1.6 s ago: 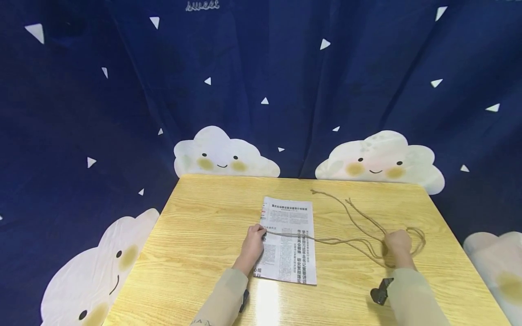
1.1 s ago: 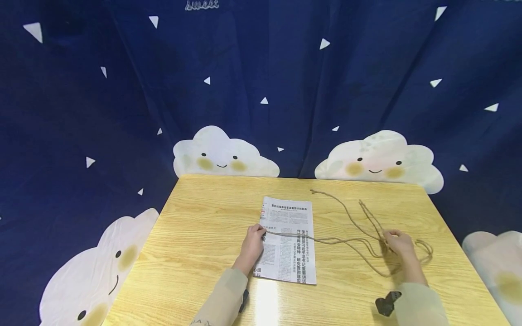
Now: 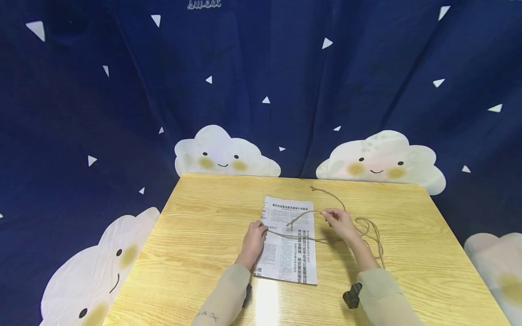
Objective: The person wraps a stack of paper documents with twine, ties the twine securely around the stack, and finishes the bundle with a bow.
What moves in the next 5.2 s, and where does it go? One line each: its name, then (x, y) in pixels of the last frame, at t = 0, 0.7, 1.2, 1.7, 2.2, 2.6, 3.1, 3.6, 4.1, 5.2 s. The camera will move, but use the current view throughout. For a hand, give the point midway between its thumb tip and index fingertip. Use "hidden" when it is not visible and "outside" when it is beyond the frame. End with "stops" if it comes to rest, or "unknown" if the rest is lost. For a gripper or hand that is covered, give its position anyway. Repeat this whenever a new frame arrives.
brown twine: (328, 242) (326, 240) (324, 239) (311, 239) (300, 238) (299, 241) (318, 240) stops
left hand: (270, 229) (270, 230) (270, 229) (270, 229) (270, 230) (271, 229) (276, 232) (276, 236) (270, 237) (230, 233)
right hand: (325, 212) (325, 222) (323, 229) (306, 230) (302, 234) (300, 236) (331, 215) (353, 222) (357, 227) (379, 232)

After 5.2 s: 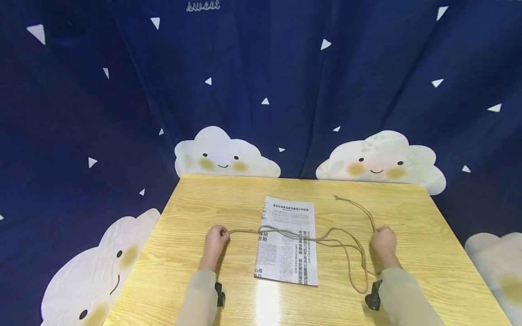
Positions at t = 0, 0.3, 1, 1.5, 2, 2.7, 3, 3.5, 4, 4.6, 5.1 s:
brown twine: (316, 240) (313, 238) (312, 238) (313, 238) (313, 238) (311, 239) (309, 239) (307, 236) stops
left hand: (230, 234) (221, 235) (239, 227) (266, 231) (266, 232) (248, 225) (238, 225) (237, 227) (266, 229) (280, 236) (280, 236)
right hand: (379, 232) (381, 234) (372, 232) (371, 258) (370, 263) (376, 250) (379, 248) (375, 245) (359, 236) (351, 232) (354, 232)

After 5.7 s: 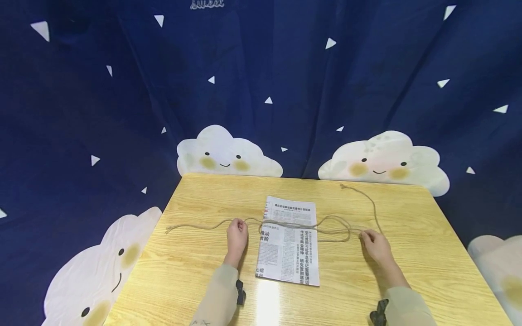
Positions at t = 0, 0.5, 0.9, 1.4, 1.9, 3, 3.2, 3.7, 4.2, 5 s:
left hand: (248, 223) (245, 222) (266, 225) (265, 226) (247, 228) (277, 233) (274, 230) (254, 224) (250, 226) (275, 230)
right hand: (364, 233) (367, 235) (356, 234) (352, 238) (362, 237) (343, 238) (345, 239) (352, 238) (353, 240) (340, 238)

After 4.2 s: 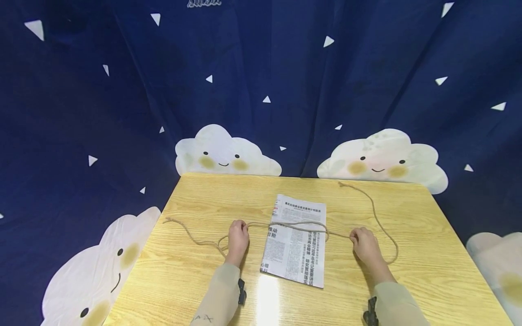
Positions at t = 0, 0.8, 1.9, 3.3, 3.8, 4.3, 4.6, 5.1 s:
left hand: (249, 225) (274, 229) (252, 227) (288, 270) (287, 273) (277, 256) (273, 246) (270, 235)
right hand: (353, 238) (340, 237) (346, 234) (325, 211) (326, 215) (335, 224) (340, 233) (342, 245)

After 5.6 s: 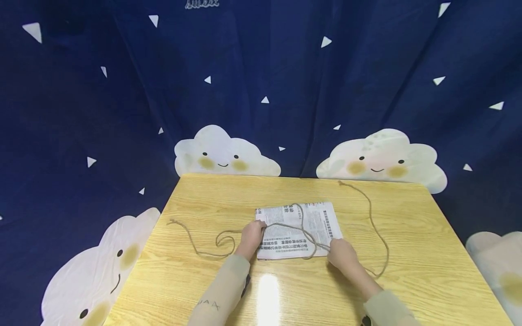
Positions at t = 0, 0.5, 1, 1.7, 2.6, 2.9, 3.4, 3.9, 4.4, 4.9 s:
left hand: (268, 227) (268, 226) (262, 231) (262, 230) (259, 228) (258, 228) (256, 228) (260, 229) stops
right hand: (336, 254) (337, 244) (341, 230) (344, 233) (347, 237) stops

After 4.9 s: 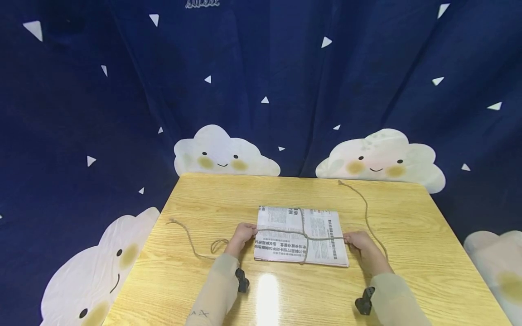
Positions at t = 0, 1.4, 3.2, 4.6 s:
folded newspaper stack: (300, 235) (302, 221) (301, 234) (301, 233)
brown twine: (305, 235) (307, 223) (297, 234) (297, 233)
left hand: (261, 228) (259, 214) unknown
right hand: (346, 239) (352, 224) (345, 235) (339, 237)

